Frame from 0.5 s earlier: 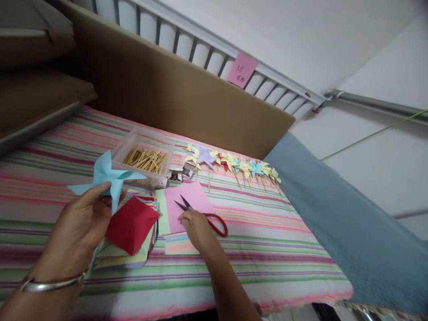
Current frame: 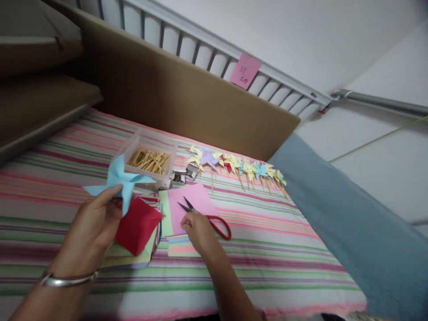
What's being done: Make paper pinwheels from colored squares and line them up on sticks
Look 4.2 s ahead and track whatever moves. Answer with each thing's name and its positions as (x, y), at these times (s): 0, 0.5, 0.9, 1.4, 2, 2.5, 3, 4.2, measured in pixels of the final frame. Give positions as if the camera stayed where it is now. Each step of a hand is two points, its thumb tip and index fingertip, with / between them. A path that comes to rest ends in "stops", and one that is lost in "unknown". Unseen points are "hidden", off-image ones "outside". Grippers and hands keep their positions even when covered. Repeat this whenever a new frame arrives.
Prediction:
light blue paper pinwheel: (121, 182) (151, 196) (176, 215) (176, 215) (176, 216) (175, 216) (175, 217) (182, 221)
left hand: (127, 188)/(125, 185) (152, 194)/(148, 193) (185, 212)/(184, 210) (185, 213)/(184, 211) (185, 214)/(184, 214) (183, 215)/(182, 216) (184, 216)/(180, 220) (187, 221)/(184, 222)
right hand: (187, 225)/(182, 228) (192, 210)/(188, 213) (188, 220)/(182, 221) (188, 218)/(183, 219) (187, 220)/(183, 221) (186, 220)/(181, 221) (186, 220)/(184, 222) (187, 219)/(189, 221)

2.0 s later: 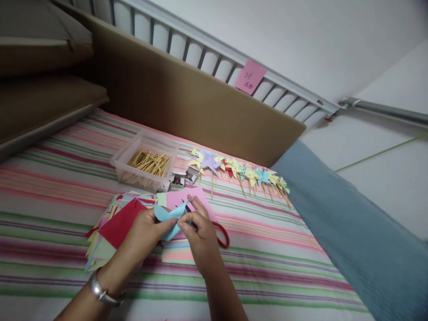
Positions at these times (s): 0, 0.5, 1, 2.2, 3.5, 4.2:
light blue paper pinwheel: (171, 219) (170, 220) (169, 220) (176, 225) (173, 224) (162, 210)
left hand: (180, 218)/(180, 218) (178, 219)/(177, 220) (179, 220)/(175, 224) (182, 225)/(179, 226) (183, 222)/(182, 220) (165, 209)/(166, 204)
right hand: (182, 224)/(178, 225) (181, 225)/(176, 225) (180, 224)/(179, 226) (182, 223)/(184, 226) (181, 223)/(183, 223) (183, 218)/(190, 197)

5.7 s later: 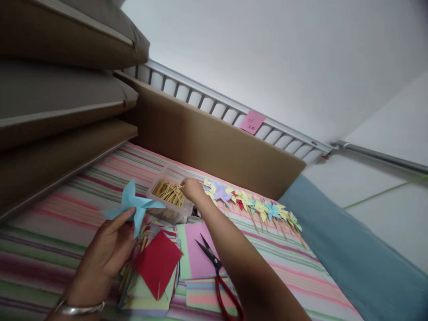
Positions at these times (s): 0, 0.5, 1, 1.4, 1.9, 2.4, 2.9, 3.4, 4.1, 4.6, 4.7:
light blue paper pinwheel: (134, 205) (133, 203) (179, 239) (198, 251) (194, 251) (204, 267) (206, 262) (200, 250) (191, 248) (202, 252) (201, 250)
thin wooden stick: hidden hidden (208, 243) (211, 234) (208, 236) (235, 239) (234, 241) (230, 244) (217, 254) (211, 252) (206, 245)
left hand: (137, 213)/(136, 203) (136, 210)/(132, 206) (185, 241)/(180, 240) (200, 253)/(196, 253) (198, 251)/(194, 252) (206, 266)/(204, 267) (208, 262)/(207, 263) (201, 250)/(201, 252) (194, 246)/(191, 249) (203, 252)/(203, 253) (202, 250)/(202, 251)
right hand: (180, 186)/(180, 184) (174, 180)/(176, 178) (203, 245)/(194, 244) (214, 245)/(207, 242) (212, 246)/(207, 247) (235, 237)/(232, 239) (237, 241)/(236, 239) (236, 243)/(232, 244) (237, 240)/(230, 232) (216, 260)/(208, 258) (217, 259)/(209, 255)

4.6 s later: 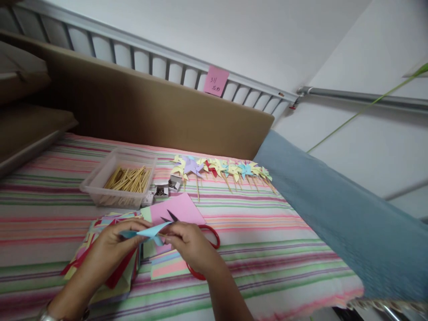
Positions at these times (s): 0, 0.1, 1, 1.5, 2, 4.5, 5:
light blue paper pinwheel: (148, 233) (148, 232) (141, 239) (140, 238) (139, 232) hidden (207, 169)
thin wooden stick: (160, 230) (155, 224) (148, 227) (148, 226) hidden hidden (209, 182)
left hand: (149, 233)/(150, 234) (146, 231)/(149, 232) (139, 234)/(145, 233) (137, 233)/(143, 234) (138, 229)/(135, 232) unknown

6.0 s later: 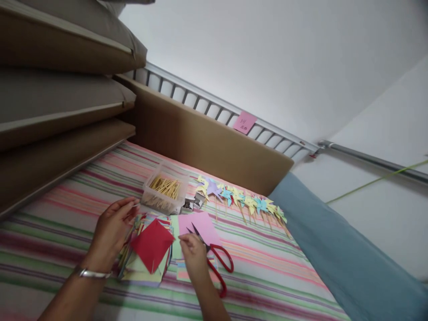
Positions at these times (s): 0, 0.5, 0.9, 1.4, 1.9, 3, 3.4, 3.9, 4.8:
red paper square: (153, 244) (153, 244) (159, 241) (179, 218) (161, 215) (150, 210) (144, 206) (150, 210) (164, 216)
red-handled scissors: (210, 251) (210, 251) (210, 251) (210, 251) (208, 250) (182, 266) (178, 262) (181, 264) (186, 267)
left hand: (136, 203)/(134, 199) (151, 207)/(147, 203) (162, 206)/(158, 203) (177, 215)/(180, 215) (170, 212)/(166, 208) (149, 207)/(150, 205) (148, 203)/(147, 202) (155, 207)/(154, 205) (168, 213)/(169, 213)
right hand: (183, 240)/(179, 238) (174, 239)/(173, 229) (184, 235)/(182, 234) (195, 228)/(196, 228) (212, 248)/(209, 238) (171, 281)/(170, 267) (175, 274)/(170, 269) unknown

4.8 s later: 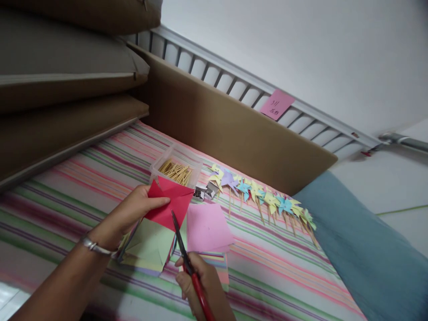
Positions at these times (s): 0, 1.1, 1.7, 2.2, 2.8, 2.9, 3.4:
red paper square: (169, 202) (169, 204) (153, 191) (191, 253) (200, 221) (189, 209) (165, 200)
red-handled scissors: (189, 266) (188, 266) (197, 265) (224, 247) (227, 244) (219, 245) (194, 264)
left hand: (173, 201)/(174, 200) (173, 202)/(174, 200) (159, 191)/(158, 190) (197, 250)/(197, 251) (208, 222)/(207, 217) (197, 212)/(194, 207) (170, 203)/(170, 201)
right hand: (174, 274)/(175, 268) (173, 273)/(174, 272) (192, 274)/(186, 264) (208, 251)/(211, 234) (212, 239)/(216, 229) (203, 243)/(206, 230) (178, 270)/(176, 261)

